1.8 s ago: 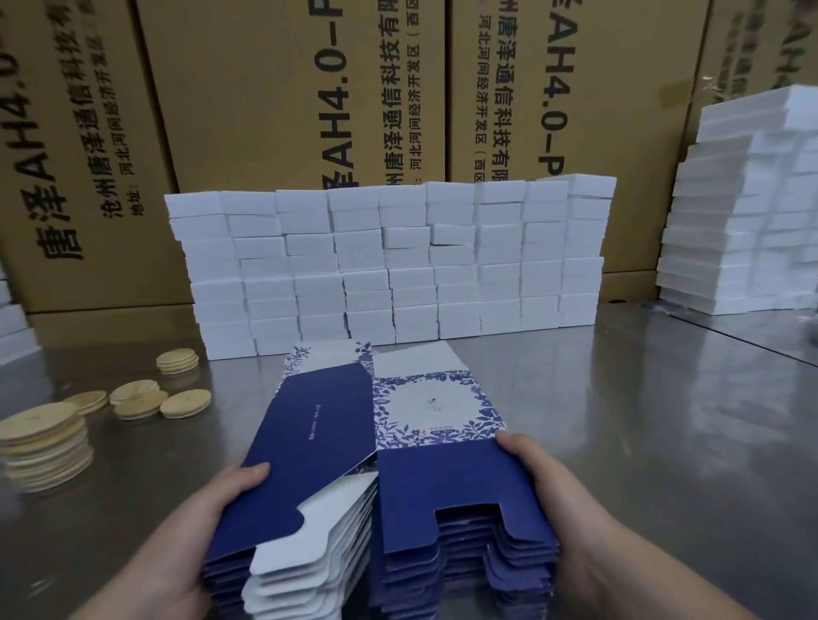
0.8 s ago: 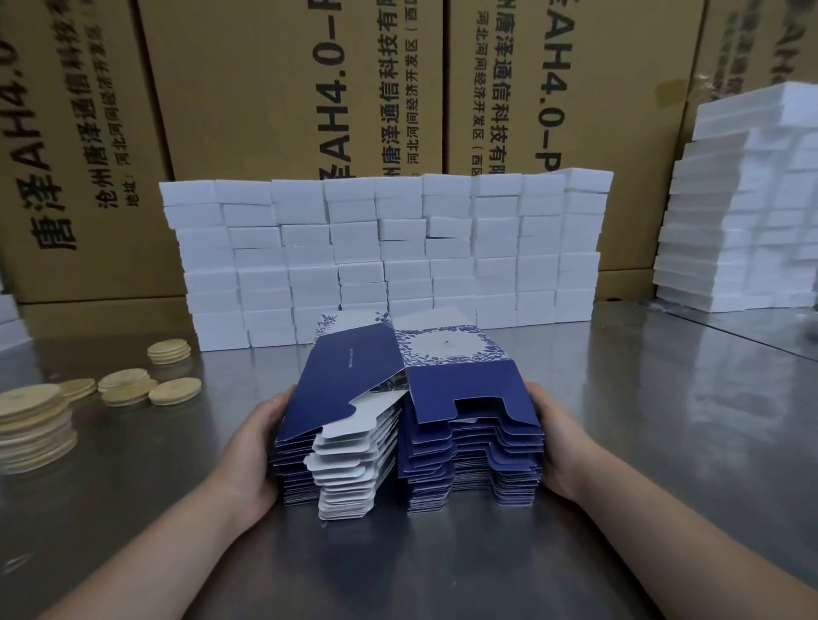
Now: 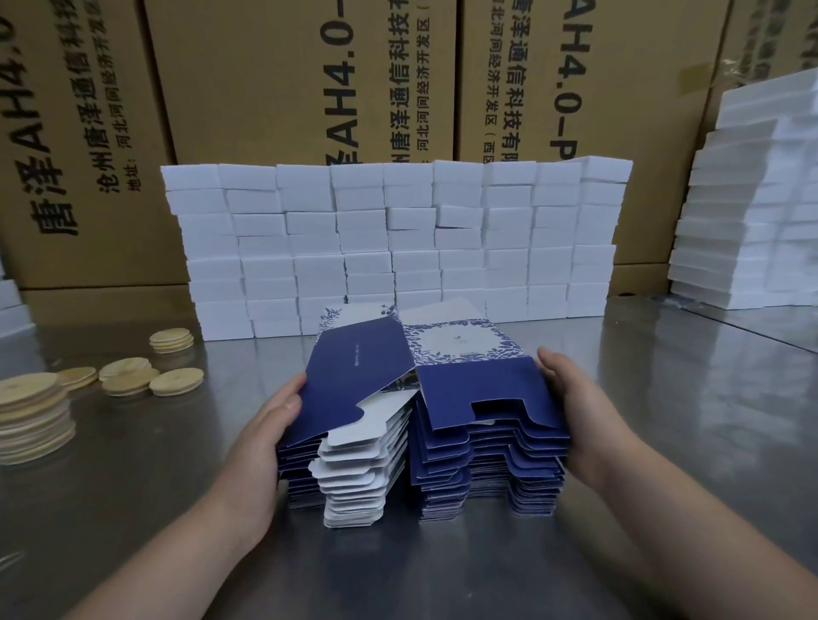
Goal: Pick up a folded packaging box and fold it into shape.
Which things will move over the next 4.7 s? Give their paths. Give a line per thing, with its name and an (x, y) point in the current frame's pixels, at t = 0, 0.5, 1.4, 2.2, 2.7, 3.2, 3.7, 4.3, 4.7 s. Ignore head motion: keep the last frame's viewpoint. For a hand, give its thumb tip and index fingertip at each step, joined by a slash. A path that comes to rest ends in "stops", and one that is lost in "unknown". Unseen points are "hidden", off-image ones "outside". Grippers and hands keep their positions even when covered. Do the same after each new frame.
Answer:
blue floral packaging box: (415, 367) (415, 366) (400, 353) (424, 363) (407, 360) (413, 355) (424, 354) (398, 349) (396, 351)
left hand: (293, 399)/(313, 373) (303, 398)/(319, 376) (301, 383)/(298, 342) (413, 492)/(381, 364) (399, 439)/(305, 345) (341, 421)/(329, 349) (325, 421)/(350, 349) (364, 418)/(352, 369) (416, 470)/(373, 347)
right hand: (528, 351)/(496, 365) (517, 375)/(504, 358) (512, 367)/(513, 319) (483, 424)/(524, 308) (454, 438)/(478, 320) (484, 422)/(481, 332) (525, 412)/(488, 359) (476, 427)/(453, 345) (507, 425)/(458, 346)

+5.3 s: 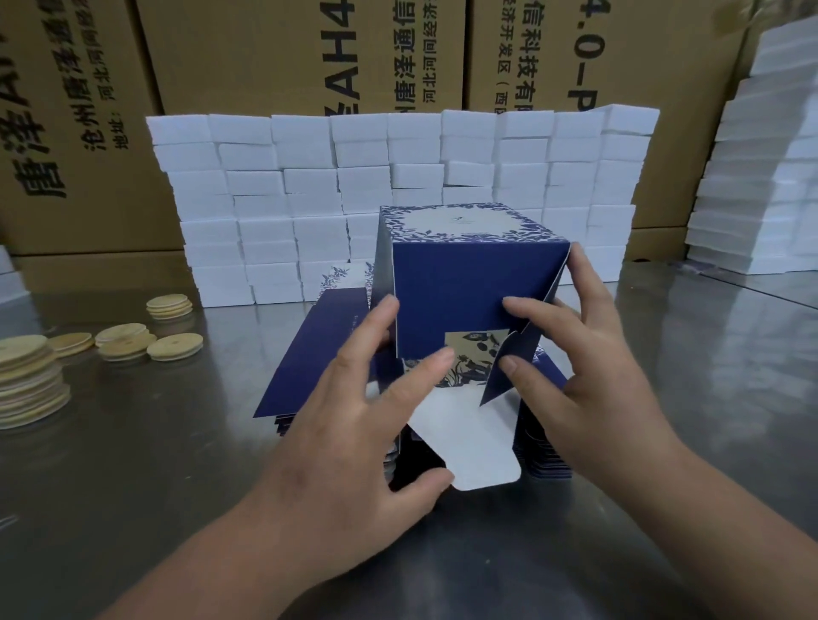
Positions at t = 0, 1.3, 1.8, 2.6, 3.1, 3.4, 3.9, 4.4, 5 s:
blue floral packaging box: (467, 300) (460, 301) (466, 304) (450, 322) (450, 334) (449, 338) (450, 327) (458, 315) (468, 325)
left hand: (455, 473)/(449, 341) (466, 490)/(427, 334) (431, 415)/(408, 368) (419, 399)/(387, 319) (416, 403)/(385, 332) (421, 399)/(406, 331) (411, 402)/(386, 336) (396, 385)/(382, 317) (447, 442)/(373, 293)
right hand: (493, 364)/(491, 315) (483, 386)/(487, 293) (496, 352)/(513, 293) (462, 392)/(482, 304) (456, 387)/(488, 314) (449, 385)/(496, 315) (450, 384)/(494, 313) (476, 385)/(497, 294) (547, 333)/(511, 308)

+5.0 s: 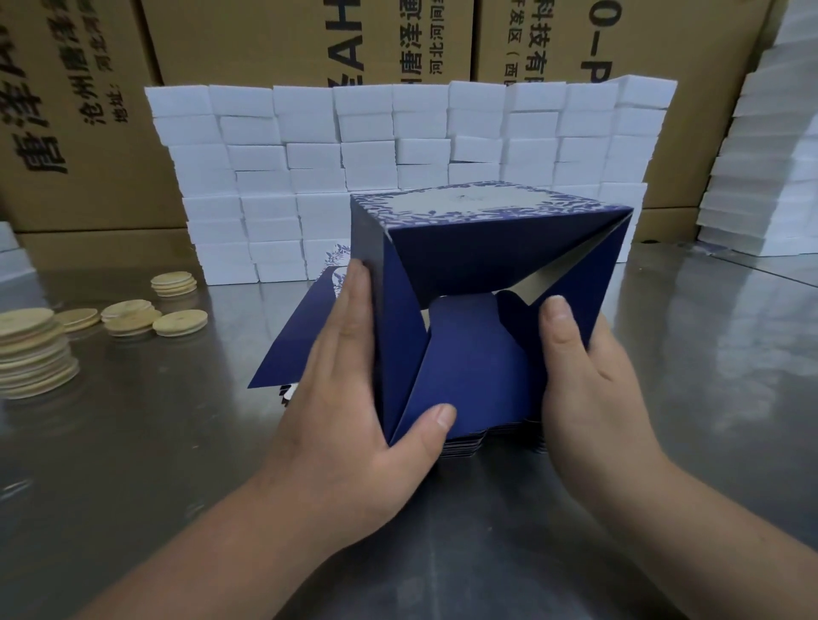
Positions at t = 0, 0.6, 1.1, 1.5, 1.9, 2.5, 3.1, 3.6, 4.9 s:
blue floral packaging box: (476, 294) (460, 299) (459, 292) (452, 298) (454, 297) (460, 297) (376, 252) (462, 291) (466, 305)
left hand: (453, 410)/(379, 263) (412, 354)/(339, 253) (423, 366)/(389, 278) (412, 366)/(357, 272) (420, 367)/(363, 270) (418, 359)/(386, 268) (308, 308)/(248, 243) (407, 354)/(392, 283) (414, 367)/(348, 225)
right hand: (556, 302)/(520, 278) (502, 347)/(504, 266) (467, 354)/(501, 263) (469, 351)/(505, 285) (459, 354)/(497, 268) (469, 352)/(512, 267) (440, 399)/(491, 265) (525, 321)/(539, 235) (493, 332)/(526, 255)

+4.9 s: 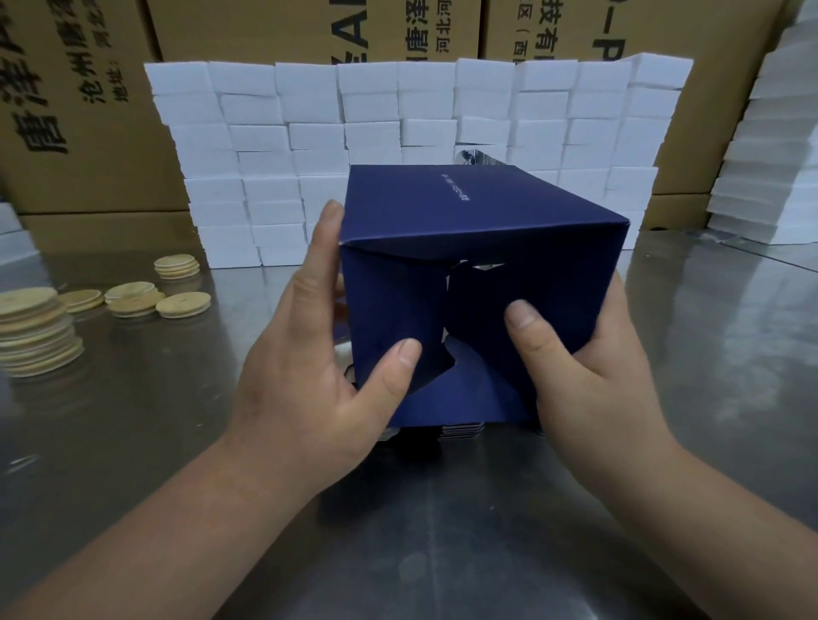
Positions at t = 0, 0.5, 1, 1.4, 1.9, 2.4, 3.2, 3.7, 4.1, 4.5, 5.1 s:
blue floral packaging box: (473, 281) (448, 286) (439, 288) (449, 287) (445, 282) (439, 267) (466, 257) (473, 279) (460, 282) (460, 294) (450, 295)
left hand: (419, 345)/(352, 196) (376, 309)/(304, 191) (382, 302)/(313, 200) (428, 334)/(353, 223) (395, 316)/(316, 197) (352, 278)/(314, 236) (413, 323)/(375, 267) (406, 332)/(337, 202) (374, 303)/(353, 223) (434, 340)/(345, 193) (426, 319)/(356, 205)
right hand: (500, 310)/(536, 230) (484, 335)/(551, 282) (420, 363)/(577, 196) (430, 363)/(558, 195) (450, 332)/(593, 178) (525, 298)/(558, 212) (513, 306)/(511, 227) (536, 301)/(569, 201) (501, 326)/(520, 219) (485, 330)/(572, 215) (476, 337)/(563, 196)

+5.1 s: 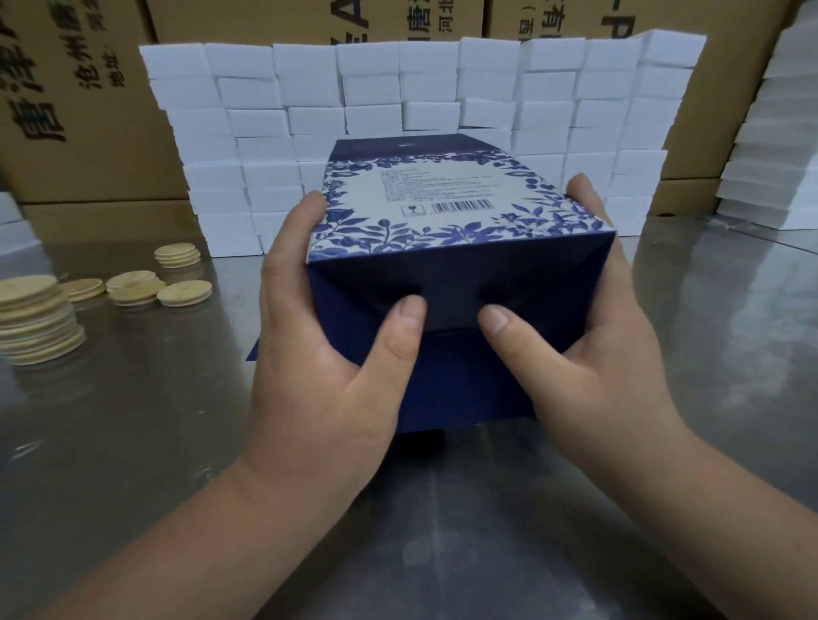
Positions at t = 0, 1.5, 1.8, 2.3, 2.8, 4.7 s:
blue floral packaging box: (454, 275) (482, 145) (499, 179) (483, 248) (441, 264) (448, 292)
left hand: (429, 300)/(355, 179) (397, 291)/(351, 174) (374, 306)/(378, 194) (402, 304)/(334, 177) (406, 261)/(326, 159) (329, 280)/(353, 178)
right hand: (481, 319)/(574, 169) (643, 229)/(569, 205) (531, 298)/(593, 155) (539, 280)/(575, 152) (555, 275)/(516, 187) (536, 272)/(489, 268)

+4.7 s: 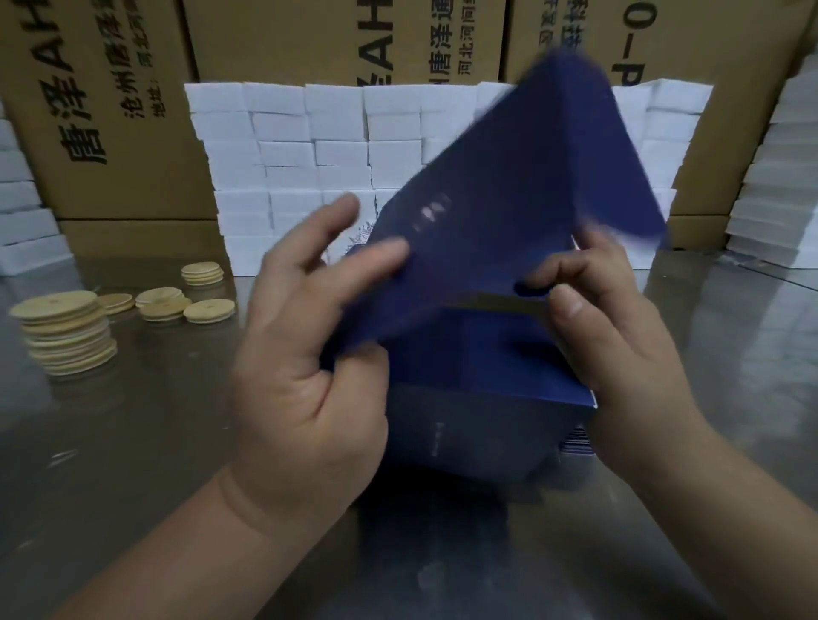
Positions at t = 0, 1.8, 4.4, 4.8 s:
blue floral packaging box: (473, 332) (477, 331) (444, 340) (539, 400)
left hand: (366, 316)/(393, 230) (402, 306)/(413, 276) (311, 243)/(341, 210) (456, 311)/(439, 250)
right hand: (554, 321)/(509, 311) (575, 280)/(569, 210) (542, 366)/(546, 331) unknown

